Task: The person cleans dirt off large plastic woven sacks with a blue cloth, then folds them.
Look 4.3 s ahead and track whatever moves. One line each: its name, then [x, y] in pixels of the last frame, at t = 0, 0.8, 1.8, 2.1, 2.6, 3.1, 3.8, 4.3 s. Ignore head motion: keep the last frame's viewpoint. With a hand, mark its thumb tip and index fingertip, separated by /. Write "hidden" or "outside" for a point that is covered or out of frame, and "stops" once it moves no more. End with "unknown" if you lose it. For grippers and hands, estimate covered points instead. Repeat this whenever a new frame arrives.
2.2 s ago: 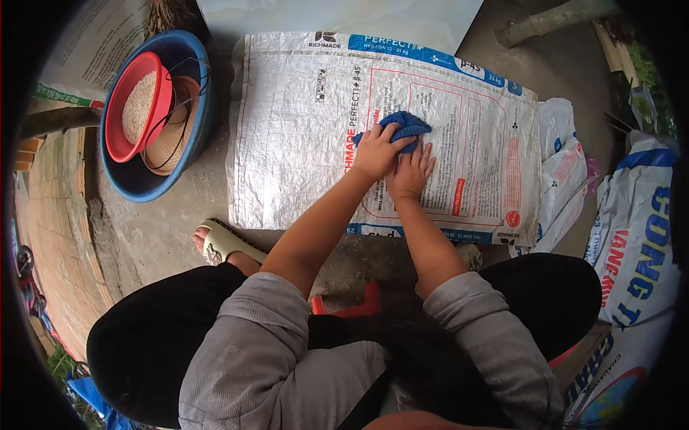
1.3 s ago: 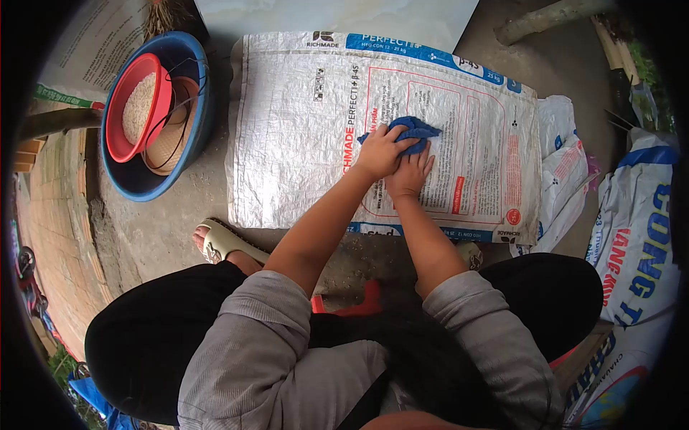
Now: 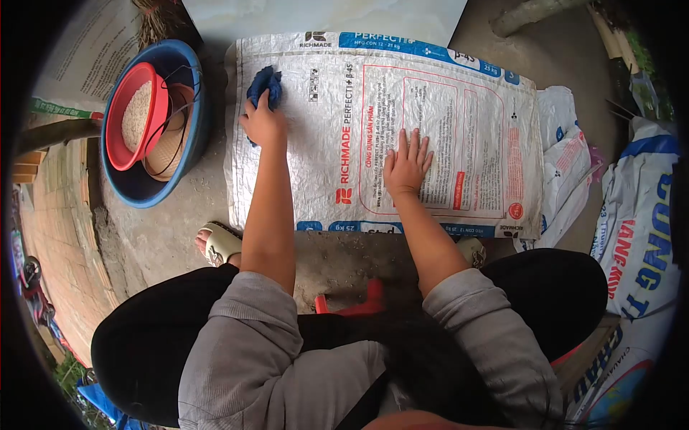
blue cloth: [264, 89] [268, 88] [303, 128] [367, 160] [338, 120] [385, 106] [462, 115] [344, 122]
left hand: [271, 112]/[267, 92] [273, 109]/[271, 88] [312, 153]/[314, 128] [354, 187]/[368, 167] [337, 105]/[330, 90] [336, 116]/[321, 97] [335, 136]/[332, 115] [340, 140]/[334, 116]

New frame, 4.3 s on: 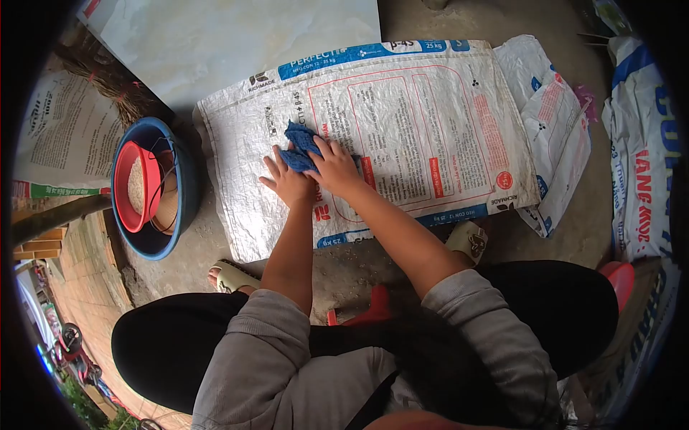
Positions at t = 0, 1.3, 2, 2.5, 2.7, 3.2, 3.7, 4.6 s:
blue cloth: [300, 147] [453, 106] [382, 111] [306, 150] [327, 142] [386, 108] [399, 112] [257, 151]
right hand: [313, 171]/[310, 151] [444, 124]/[453, 111] [393, 134]/[391, 113] [320, 176]/[303, 164] [347, 159]/[329, 149] [377, 132]/[377, 113] [406, 136]/[402, 114] [288, 128]/[305, 96]

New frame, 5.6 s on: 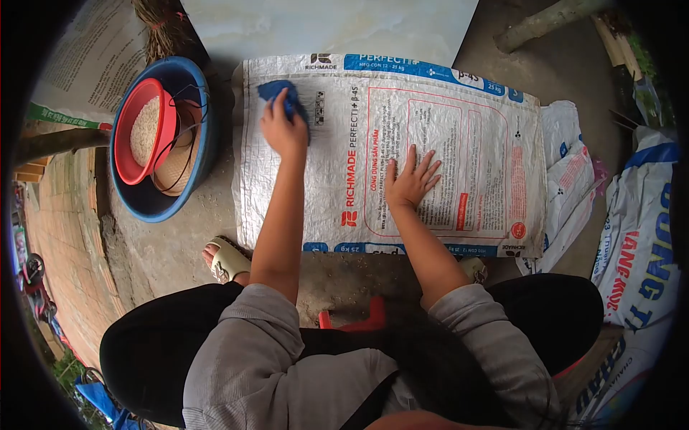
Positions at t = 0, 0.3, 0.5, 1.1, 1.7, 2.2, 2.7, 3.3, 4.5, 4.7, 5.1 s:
blue cloth: [281, 99] [396, 132] [332, 116] [391, 141] [277, 120] [345, 122] [368, 162] [220, 210] stops
white printed woven sack: [559, 126] [559, 126] [559, 126] [559, 126] [559, 126] [559, 126] [559, 126] [559, 126] [573, 232] [603, 206] [572, 100]
left hand: [291, 110]/[286, 91] [403, 157]/[416, 141] [328, 128]/[338, 107] [399, 163]/[412, 147] [285, 128]/[278, 109] [345, 142]/[356, 123] [373, 182]/[387, 165] [232, 190]/[212, 176] unknown
right hand: [393, 162]/[415, 147] [388, 168]/[414, 153] [392, 163]/[415, 146] [391, 167]/[413, 152] [393, 162]/[415, 147] [393, 163]/[415, 147] [394, 166]/[414, 148] [427, 179]/[428, 166] [568, 240]/[559, 238] [608, 216]/[602, 204] [607, 140]/[575, 133]

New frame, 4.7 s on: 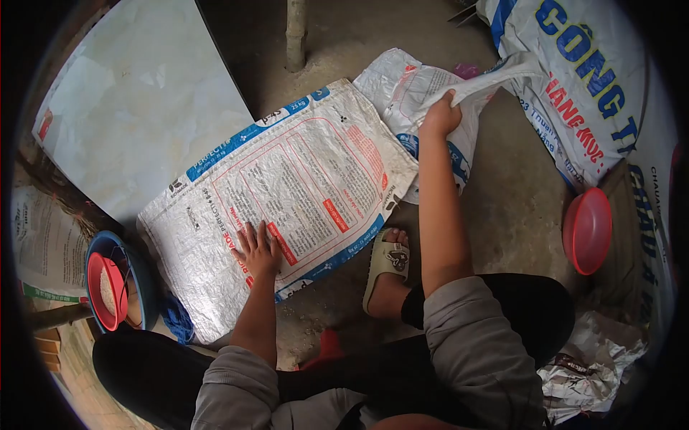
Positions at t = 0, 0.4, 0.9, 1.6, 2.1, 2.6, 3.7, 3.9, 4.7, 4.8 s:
white printed woven sack: [280, 204] [280, 204] [280, 204] [280, 204] [280, 204] [280, 204] [295, 197] [296, 203] [148, 297] [148, 297]
white printed woven sack: [474, 91] [331, 54] [194, 119] [196, 231] [210, 222] hidden [215, 225] [211, 226] [195, 231] [217, 229]
folded white woven sack: [425, 107] [425, 107] [425, 107] [425, 107] [322, 104] [371, 100] [433, 153] stops
left hand: [273, 238]/[261, 222] [296, 171]/[256, 131] [107, 204]/[107, 193] [158, 230]/[127, 258] [258, 252]/[232, 243] unknown
right hand: [452, 92]/[442, 91] [245, 77]/[246, 100] [140, 240]/[122, 216] [276, 207]/[284, 191] [306, 134]/[299, 148] [405, 144]/[420, 131] [297, 209]/[295, 195] [335, 197]/[364, 178] [277, 169]/[279, 158] [304, 147]/[312, 129]

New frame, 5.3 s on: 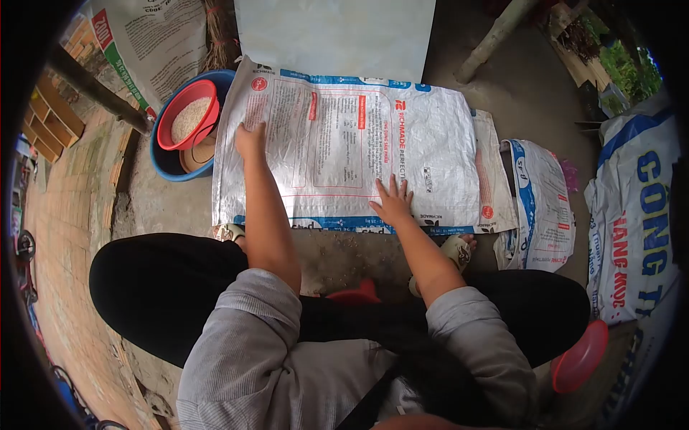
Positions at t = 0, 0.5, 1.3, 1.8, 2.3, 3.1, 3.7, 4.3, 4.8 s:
blue cloth: [237, 188] [237, 188] [237, 188] [237, 188] [237, 188] [241, 171] [325, 87] [350, 141] [357, 106]
white printed woven sack: [347, 150] [347, 151] [368, 156] [365, 152] [367, 151] [367, 152] [359, 158] stops
left hand: [263, 122]/[240, 119] [239, 140]/[221, 130] [366, 141]/[360, 108] [344, 137]/[318, 118] [332, 85]/[329, 81] [248, 176]/[236, 171] [329, 102]/[319, 78] [358, 158]/[362, 141] [365, 120]/[363, 104]
right hand: [373, 202]/[377, 180] [370, 186]/[380, 171] [378, 99]/[356, 101] [358, 102]/[346, 102] [358, 95]/[350, 98] [305, 103]/[306, 90] [359, 151]/[367, 141] [389, 161]/[394, 147] [389, 161]/[397, 147]

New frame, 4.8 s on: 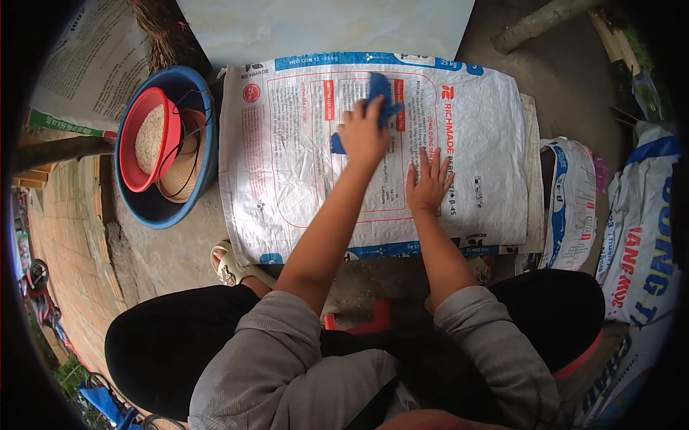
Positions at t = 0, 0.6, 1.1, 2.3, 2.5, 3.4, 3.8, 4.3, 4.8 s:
blue cloth: [371, 107] [246, 128] [414, 167] [234, 161] [281, 141] [340, 129] [333, 140] [357, 159] [289, 191]
left hand: [382, 123]/[380, 99] [250, 129]/[234, 121] [412, 181]/[427, 163] [255, 159]/[238, 144] [304, 147]/[292, 124] [354, 144]/[354, 117] [339, 153]/[345, 127] [367, 169]/[366, 144] [295, 170]/[279, 158]

